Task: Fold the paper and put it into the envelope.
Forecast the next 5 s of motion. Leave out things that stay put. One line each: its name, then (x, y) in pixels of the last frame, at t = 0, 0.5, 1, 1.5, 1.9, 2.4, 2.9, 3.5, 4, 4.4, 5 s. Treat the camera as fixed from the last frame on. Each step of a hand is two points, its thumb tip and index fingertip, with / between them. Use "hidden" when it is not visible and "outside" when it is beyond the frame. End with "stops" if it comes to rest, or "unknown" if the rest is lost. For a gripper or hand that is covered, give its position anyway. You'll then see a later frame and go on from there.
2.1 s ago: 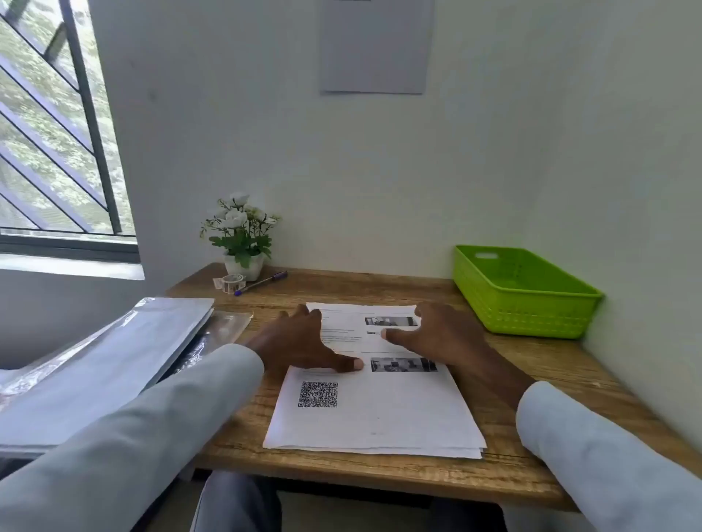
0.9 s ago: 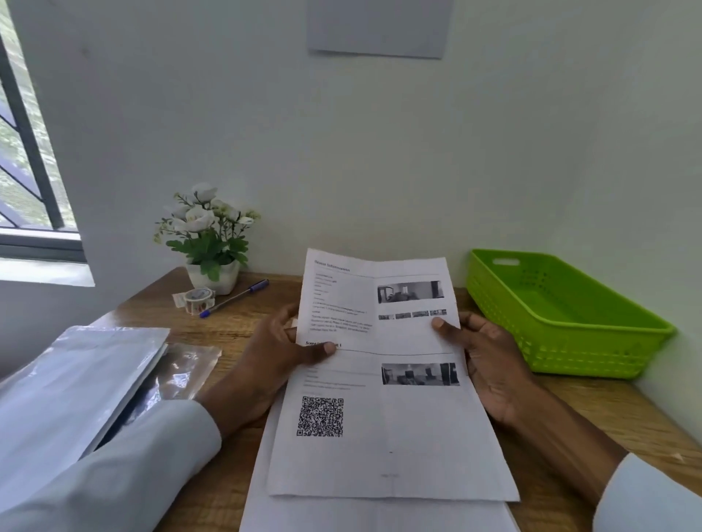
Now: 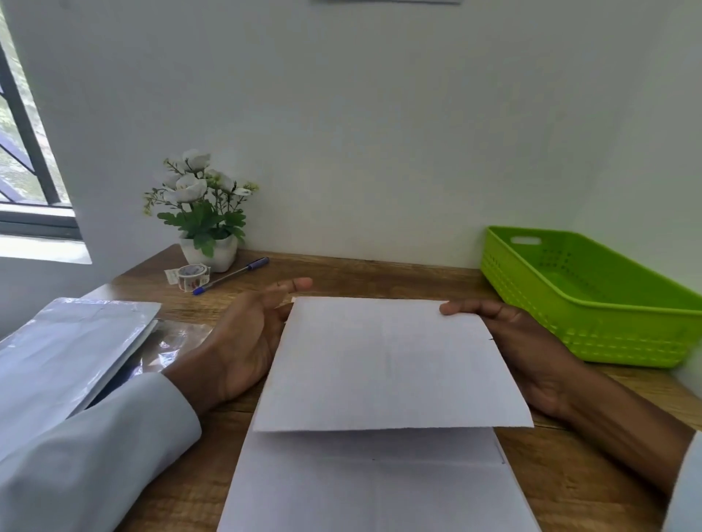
printed paper sheet: (389, 360) (387, 349) (396, 353) (380, 337) (388, 321) (381, 341) (384, 355) (350, 342) stops
white envelope: (57, 367) (57, 367) (57, 367) (57, 367) (57, 367) (57, 367) (57, 367) (57, 367) (57, 367) (101, 448) (104, 415)
left hand: (296, 285)/(317, 279) (332, 344)/(339, 285) (334, 343)/(344, 299) (339, 309)/(335, 303) (338, 306)/(341, 294) (324, 330)/(320, 292) (350, 348)/(364, 330) (333, 328)/(341, 314) (105, 339)/(65, 278) (104, 362)/(37, 301) (47, 346)/outside
right hand: (450, 321)/(443, 313) (475, 298)/(440, 299) (448, 368)/(433, 301) (445, 327)/(446, 318) (440, 324)/(442, 312) (453, 342)/(458, 320) (416, 360)/(412, 327) (317, 320)/(309, 307) (138, 312)/(156, 306) (125, 321)/(135, 291) (131, 313)/(133, 287)

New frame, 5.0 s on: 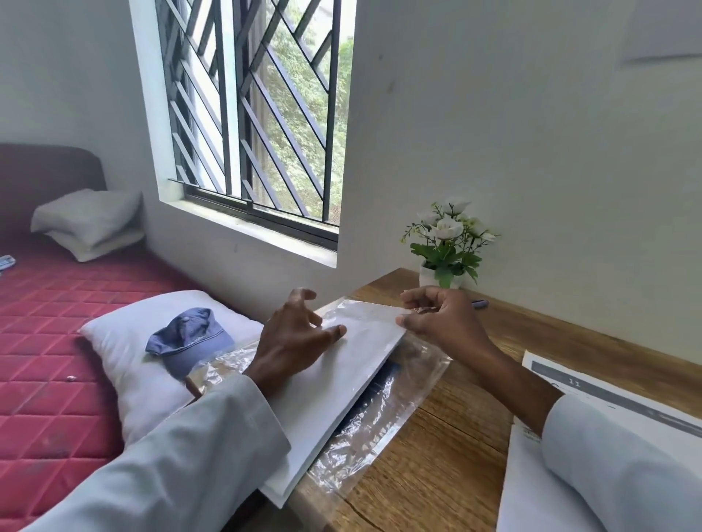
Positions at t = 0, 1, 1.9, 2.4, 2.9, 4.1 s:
printed paper sheet: (631, 422) (631, 422) (631, 422) (631, 422) (631, 422) outside
white envelope: (327, 386) (347, 360) (555, 364) (576, 361) (571, 367) (548, 345)
left hand: (346, 326)/(315, 293) (363, 277)/(372, 279) (612, 321)/(625, 327) (609, 438)/(621, 304) (582, 417)/(597, 309) (555, 394)/(566, 298)
right hand: (399, 320)/(403, 300) (430, 275)/(432, 252) (682, 377)/(663, 367) outside/(669, 351) (692, 404)/(651, 364) (701, 428)/(695, 414)

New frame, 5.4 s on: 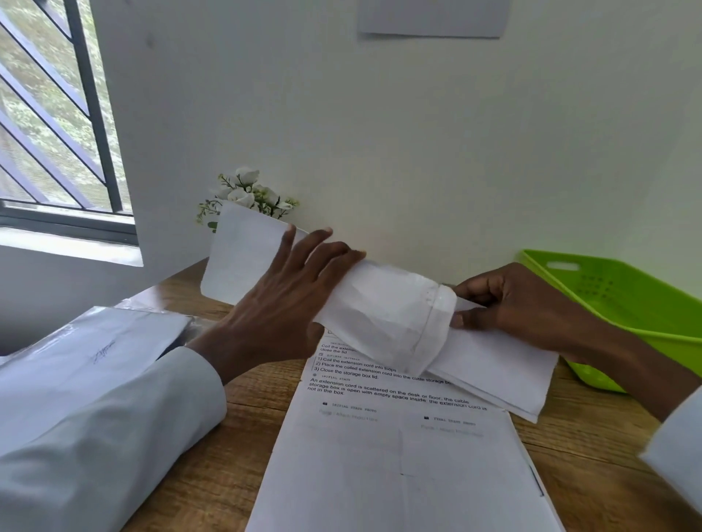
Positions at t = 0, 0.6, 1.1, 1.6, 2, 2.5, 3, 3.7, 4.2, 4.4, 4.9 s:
printed paper sheet: (472, 353) (471, 341) (481, 347) (471, 338) hidden hidden hidden hidden hidden hidden hidden
white envelope: (329, 291) (335, 293) (337, 307) (336, 306) (336, 303) (339, 304) (334, 307) (378, 304) (392, 303) (389, 287) (437, 221)
left hand: (328, 322)/(355, 252) (329, 330)/(356, 246) (342, 355)/(367, 261) (346, 353)/(364, 256) (347, 351)/(362, 253) (354, 351)/(367, 254) (371, 362)/(376, 254) (286, 232)/(279, 230) (298, 259)/(297, 242) (287, 255)/(287, 238) (304, 260)/(271, 224)
right hand: (452, 317)/(439, 307) (454, 319)/(457, 316) (451, 318)/(445, 307) (460, 330)/(453, 322) (451, 318)/(453, 318) (438, 311)/(432, 315) (433, 320)/(416, 321) (472, 320)/(463, 325) (466, 310)/(458, 307) (487, 264)/(463, 266) (491, 224)/(501, 241)

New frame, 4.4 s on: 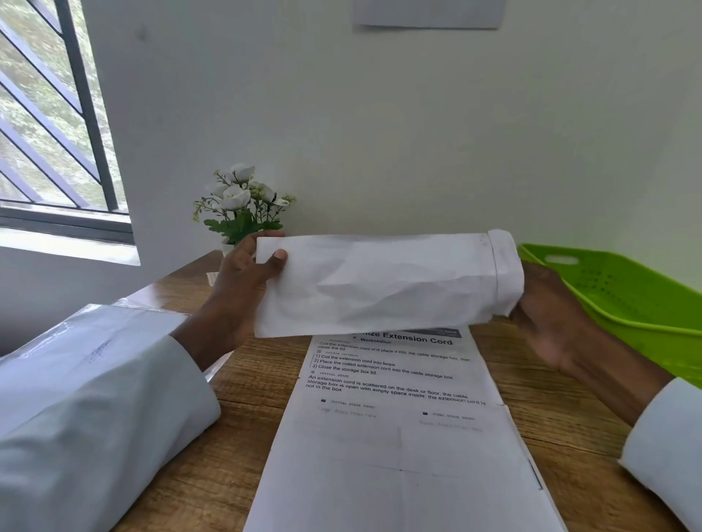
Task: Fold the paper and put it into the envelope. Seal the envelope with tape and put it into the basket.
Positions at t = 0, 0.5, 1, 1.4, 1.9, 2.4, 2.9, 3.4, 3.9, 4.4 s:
white envelope: (387, 283) (435, 215) (386, 312) (386, 319) (386, 323) (384, 322) (375, 319) (373, 316) (359, 313) (358, 311)
left hand: (284, 252)/(284, 234) (301, 256)/(268, 220) (361, 333)/(377, 326) (365, 372)/(363, 362) (358, 354)/(355, 362) (364, 353)/(355, 355) (351, 352)/(360, 347) (345, 349)/(371, 354) (347, 356)/(369, 354) (359, 362)/(370, 355)
right hand: (486, 258)/(462, 260) (489, 218)/(500, 234) (426, 347)/(412, 341) (416, 372)/(414, 365) (415, 357)/(422, 365) (409, 367)/(415, 373) (409, 357)/(407, 359) (411, 347)/(412, 355) (404, 338)/(399, 337) (371, 361)/(379, 359)

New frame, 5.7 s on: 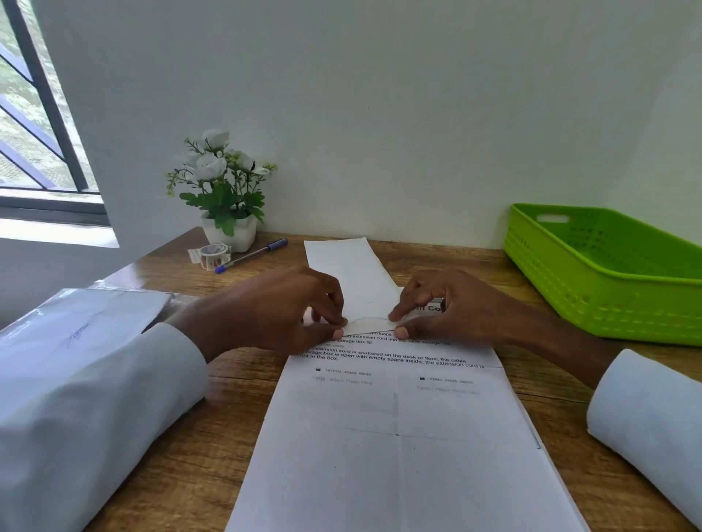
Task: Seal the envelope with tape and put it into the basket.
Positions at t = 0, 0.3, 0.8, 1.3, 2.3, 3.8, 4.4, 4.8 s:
white envelope: (356, 281) (353, 279) (352, 276) (349, 275) (379, 219) (381, 327) (376, 334) (376, 334)
left hand: (346, 329)/(350, 323) (349, 327)/(359, 319) (347, 327)/(356, 319) (353, 322)/(365, 307) (268, 186)/(272, 176) (328, 338)/(330, 287) (313, 294)/(315, 276) (205, 262)/(209, 264)
right hand: (394, 330)/(387, 315) (385, 322)/(379, 321) (382, 323)/(374, 320) (381, 317)/(389, 321) (434, 237)/(434, 231) (477, 362)/(428, 306) (366, 299)/(357, 279) (237, 246)/(234, 241)

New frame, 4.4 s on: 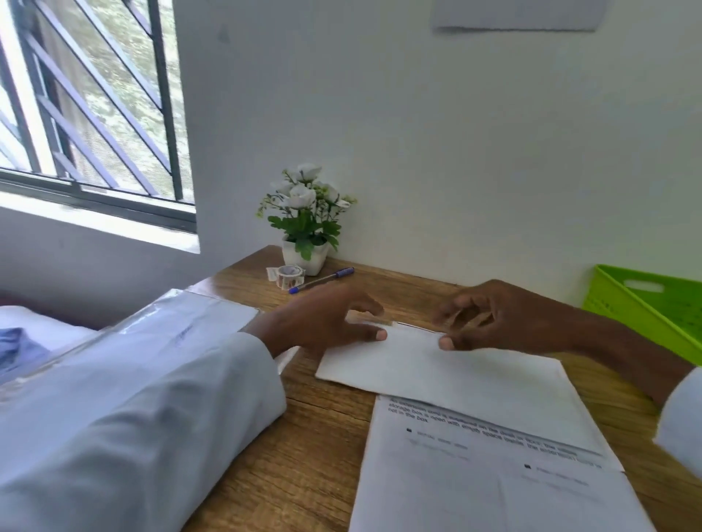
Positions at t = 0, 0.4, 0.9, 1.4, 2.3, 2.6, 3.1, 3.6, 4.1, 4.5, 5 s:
roll of patterned tape: (290, 276) (287, 275) (273, 270) (297, 272) (297, 283) (294, 287) stops
small piece of patterned tape: hidden hidden hidden hidden (327, 273) (347, 288) (447, 319) (467, 347) (552, 321) (551, 357) (537, 362)
left hand: (385, 331)/(385, 311) (282, 282)/(285, 285) (280, 273)/(278, 286) (299, 263)/(290, 268) (299, 291)/(307, 274) (300, 291)/(305, 269) (369, 281)/(358, 273) (465, 355)/(465, 354) (476, 345)/(476, 335) (543, 393)/(536, 351) (540, 398)/(529, 352)
right hand: (442, 346)/(430, 323) (315, 272)/(313, 267) (279, 277)/(277, 271) (300, 260)/(300, 253) (333, 274)/(332, 267) (361, 308)/(353, 294) (471, 333)/(460, 319) (482, 360)/(477, 340) (555, 321)/(546, 320) (548, 359)/(553, 359) (537, 363)/(546, 362)

